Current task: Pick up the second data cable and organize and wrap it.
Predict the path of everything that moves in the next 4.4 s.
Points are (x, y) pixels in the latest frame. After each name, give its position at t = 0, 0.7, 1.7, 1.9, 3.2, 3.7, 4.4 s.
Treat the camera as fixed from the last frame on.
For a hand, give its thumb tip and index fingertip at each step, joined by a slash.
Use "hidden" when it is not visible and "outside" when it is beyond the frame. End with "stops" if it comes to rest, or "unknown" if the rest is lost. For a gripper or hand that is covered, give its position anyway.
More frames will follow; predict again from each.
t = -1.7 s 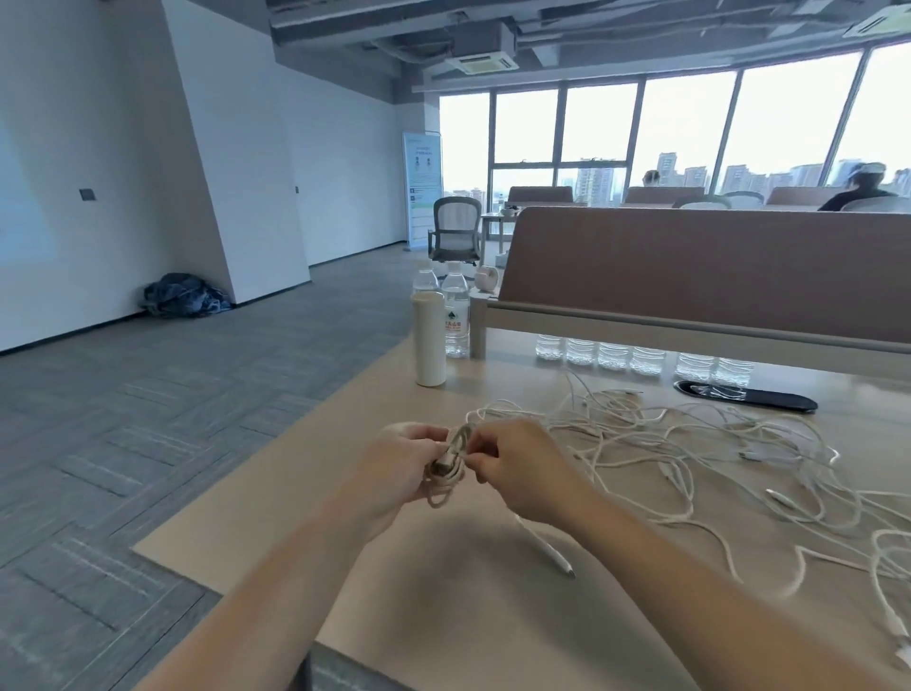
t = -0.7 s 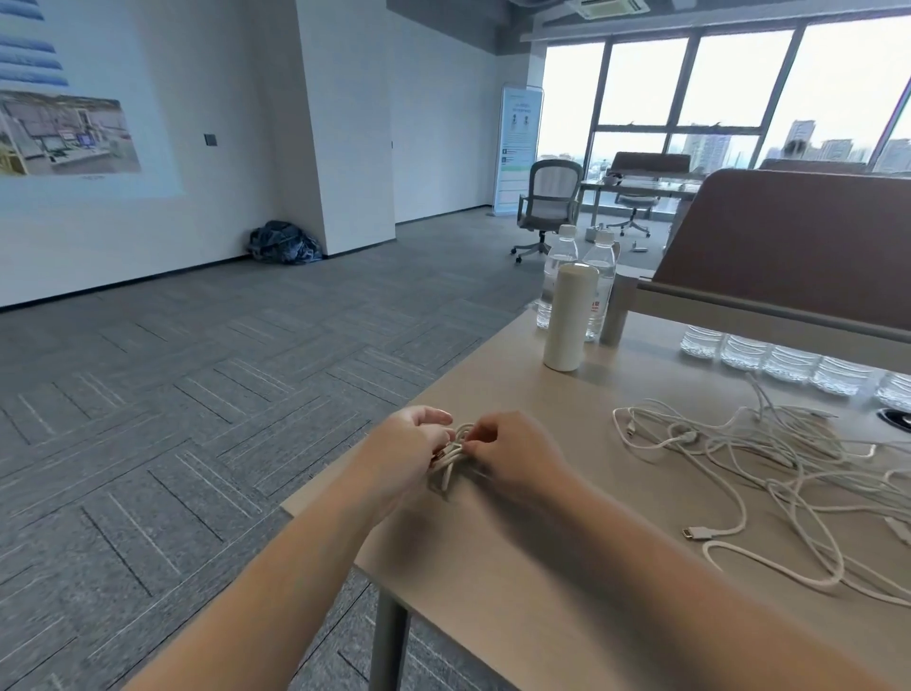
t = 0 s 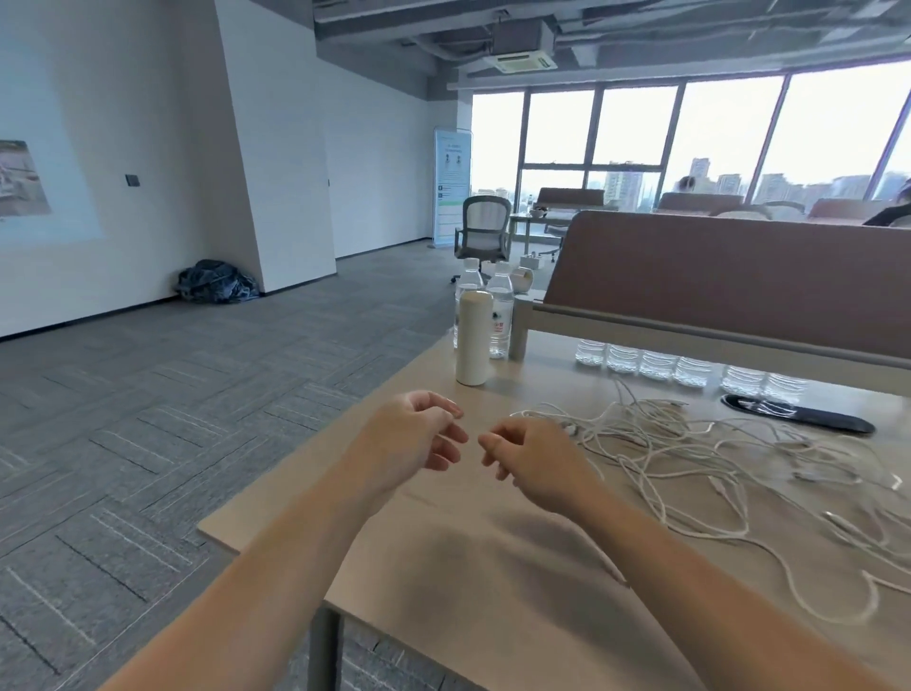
coiled white data cable: (378, 463) (404, 469) stops
long loose white data cable: (669, 520) (669, 520) (682, 487) (696, 492) (838, 406) (824, 465) (853, 409)
left hand: (437, 423)/(457, 424) (713, 452)/(729, 464) (713, 405)/(726, 406) (721, 402)/(741, 405) outside (842, 453)/(861, 473) outside
right hand: (481, 434)/(485, 461) (770, 517)/(761, 528) (760, 492)/(741, 478) (739, 505)/(714, 483) outside outside outside

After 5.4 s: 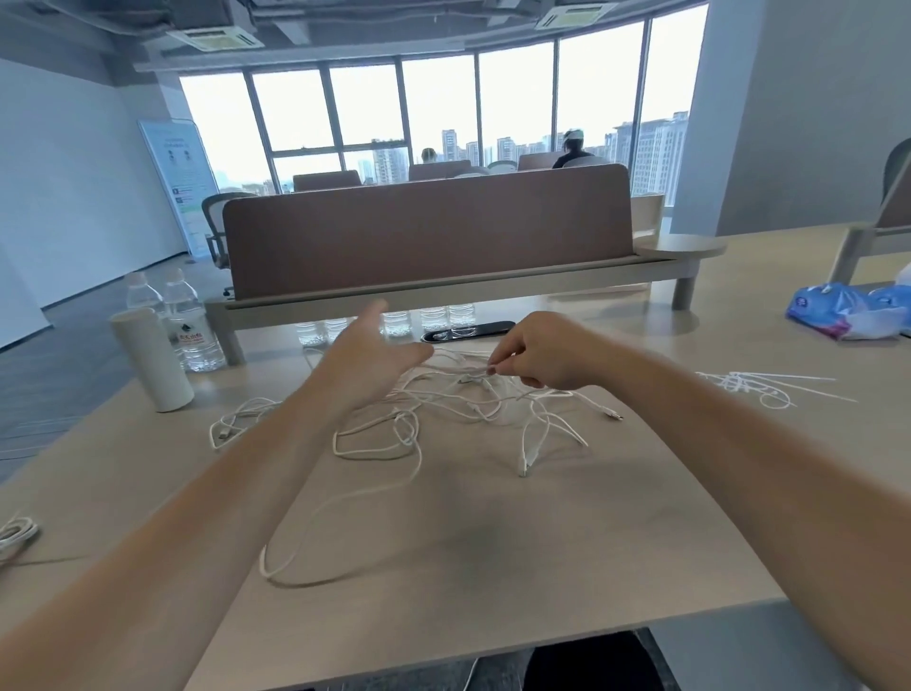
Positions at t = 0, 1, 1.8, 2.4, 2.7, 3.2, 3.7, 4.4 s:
long loose white data cable: (448, 370) (452, 296) (449, 344) (445, 361) (467, 374) (439, 353) (450, 331) (440, 362)
left hand: (431, 340)/(394, 300) (408, 349)/(421, 369) (433, 308)/(448, 336) (412, 359)/(417, 369) (468, 380)/(452, 389) (452, 336)/(450, 359) (438, 328)/(443, 349) (464, 342)/(443, 365)
right hand: (494, 364)/(487, 374) (515, 280)/(500, 284) (493, 371)/(477, 381) (499, 366)/(488, 377) (486, 369)/(472, 376) (520, 391)/(494, 383) (466, 381)/(461, 389) (451, 365)/(463, 377)

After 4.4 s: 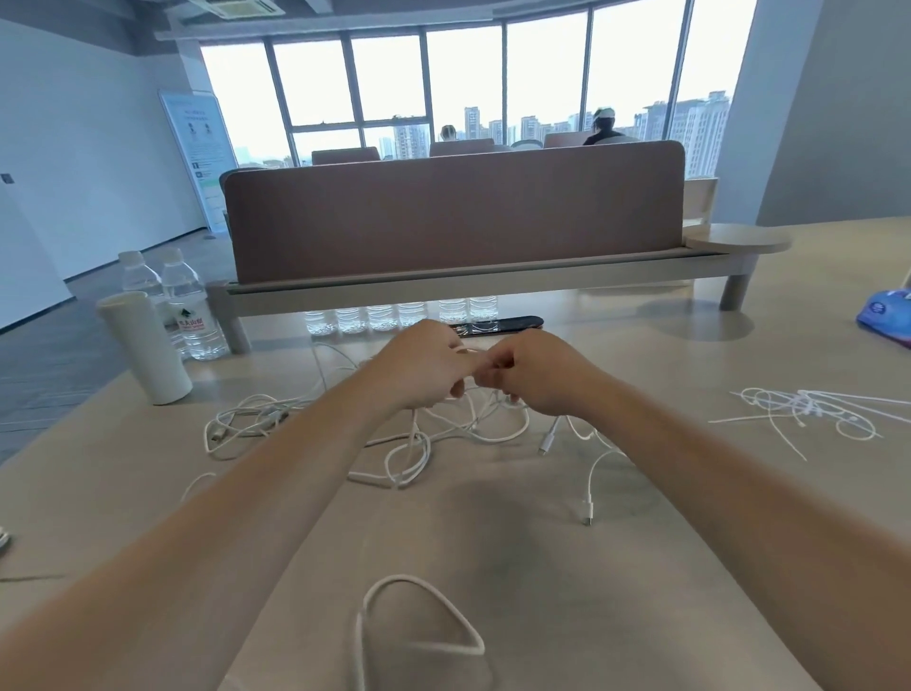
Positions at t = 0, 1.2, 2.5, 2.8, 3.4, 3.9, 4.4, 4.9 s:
long loose white data cable: (463, 373) (443, 382) (469, 362) (471, 372) (428, 328) (454, 316) (443, 297) (442, 290)
left hand: (492, 352)/(466, 377) (412, 381)/(418, 375) (462, 364)/(455, 368) (475, 376)/(453, 376) (408, 312)/(402, 324) (434, 301)/(431, 315) (420, 286)/(418, 304) (409, 293)/(403, 310)
right hand: (474, 375)/(488, 392) (521, 368)/(505, 369) (543, 351)/(535, 361) (517, 365)/(514, 362) (548, 406)/(544, 410) (477, 396)/(482, 392) (464, 378)/(466, 378) (508, 327)/(501, 344)

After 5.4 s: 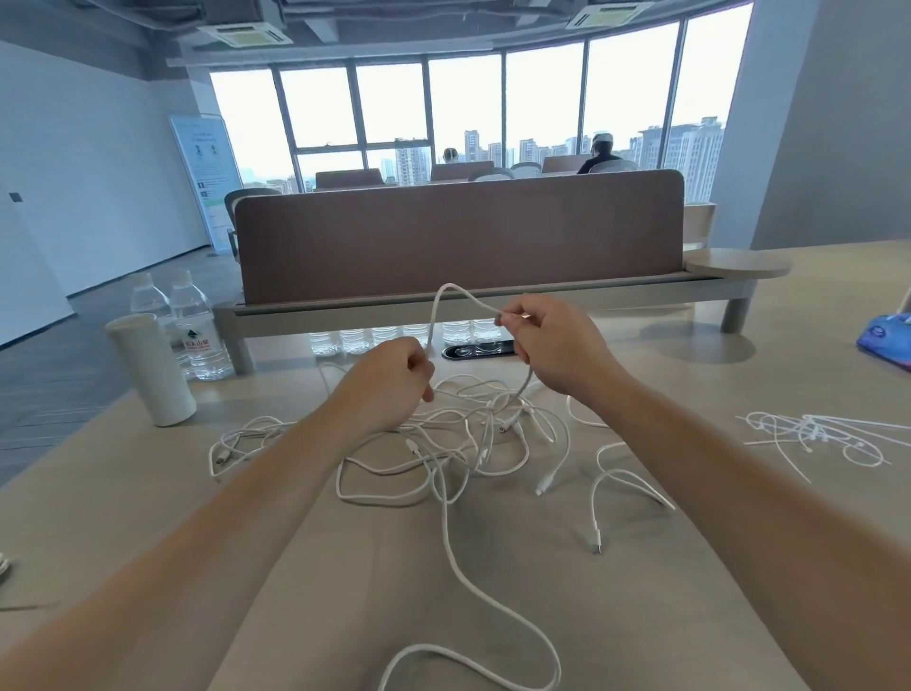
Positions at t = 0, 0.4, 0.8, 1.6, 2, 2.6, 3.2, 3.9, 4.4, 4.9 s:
long loose white data cable: (434, 313) (449, 350) (438, 359) (470, 397) (462, 423) (459, 399) (470, 359) (417, 361) (451, 316) (451, 305)
left hand: (423, 361)/(425, 379) (484, 331)/(460, 351) (396, 316)/(414, 333) (463, 375)/(470, 392) (447, 359)/(458, 387) (436, 381)/(449, 373) (451, 339)/(456, 370) (433, 272)/(448, 303) (440, 316)/(447, 341) (431, 286)/(441, 314)
right hand: (506, 312)/(498, 328) (478, 352)/(476, 369) (498, 410)/(507, 415) (487, 359)/(480, 377) (493, 386)/(476, 392) (510, 395)/(496, 407) (514, 413)/(493, 415) (485, 441)/(484, 429) (544, 319)/(541, 335) (546, 323)/(532, 342)

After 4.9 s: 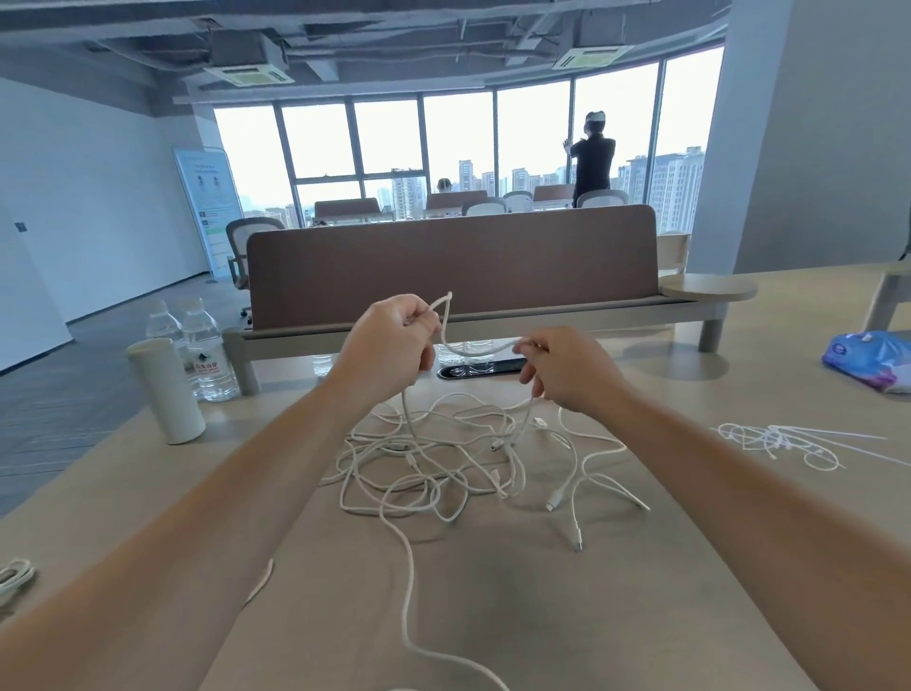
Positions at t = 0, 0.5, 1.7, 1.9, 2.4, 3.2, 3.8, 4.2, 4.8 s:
long loose white data cable: (444, 328) (411, 411) (400, 372) (386, 377) (414, 432) (350, 462) (268, 387) (352, 436) (359, 505)
left hand: (427, 311)/(435, 335) (437, 326)/(444, 348) (413, 241)/(419, 265) (404, 242)/(407, 268) (295, 476)/(278, 487) (213, 411)/(199, 434) outside (125, 272)/(119, 286) (157, 405)/(152, 408)
right hand: (529, 343)/(517, 360) (510, 450)/(502, 461) (393, 442)/(388, 380) (362, 420)/(378, 433) (434, 223)/(428, 253) (337, 291)/(334, 325) outside/(385, 16) (421, 160)/(454, 208) (384, 422)/(417, 444)

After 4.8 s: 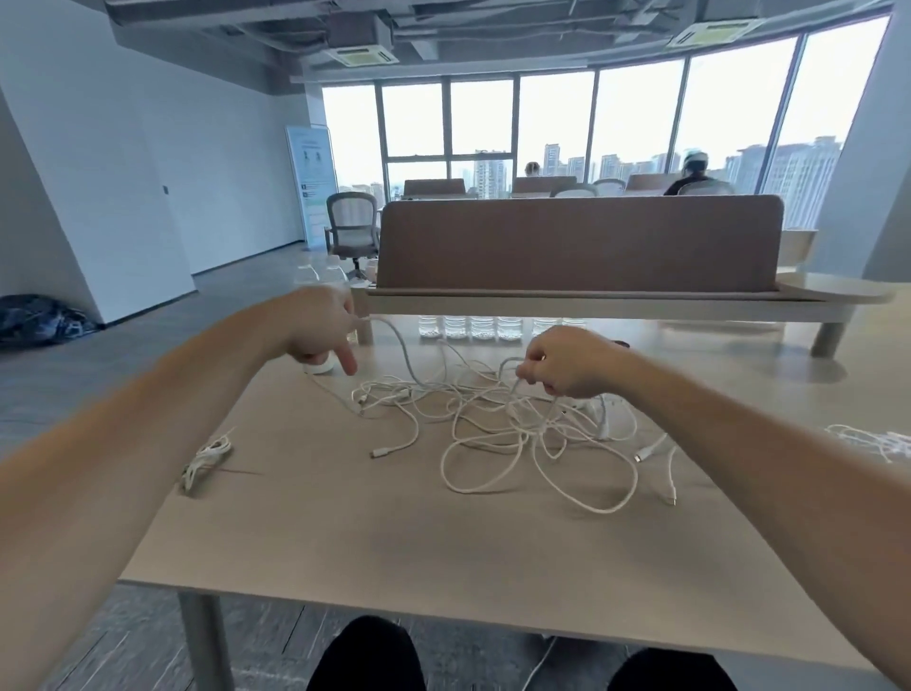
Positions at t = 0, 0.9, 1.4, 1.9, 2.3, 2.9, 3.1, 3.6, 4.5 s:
long loose white data cable: (491, 427) (480, 454) (522, 428) (557, 426) (559, 428) (546, 527) (541, 529) (528, 505) (519, 482)
left hand: (350, 326)/(347, 328) (351, 455)/(318, 456) (463, 403)/(471, 407) (504, 412)/(502, 418) (467, 348)/(464, 356) (429, 472)/(431, 479) (470, 452)/(460, 470) (551, 386)/(545, 389) (550, 335)/(547, 338)
right hand: (515, 365)/(541, 388) (539, 426)/(531, 433) (563, 390)/(563, 385) (596, 384)/(596, 379) (608, 381)/(614, 380) (563, 458)/(562, 447) (579, 397)/(585, 400) (606, 323)/(609, 326) (678, 326)/(675, 334)

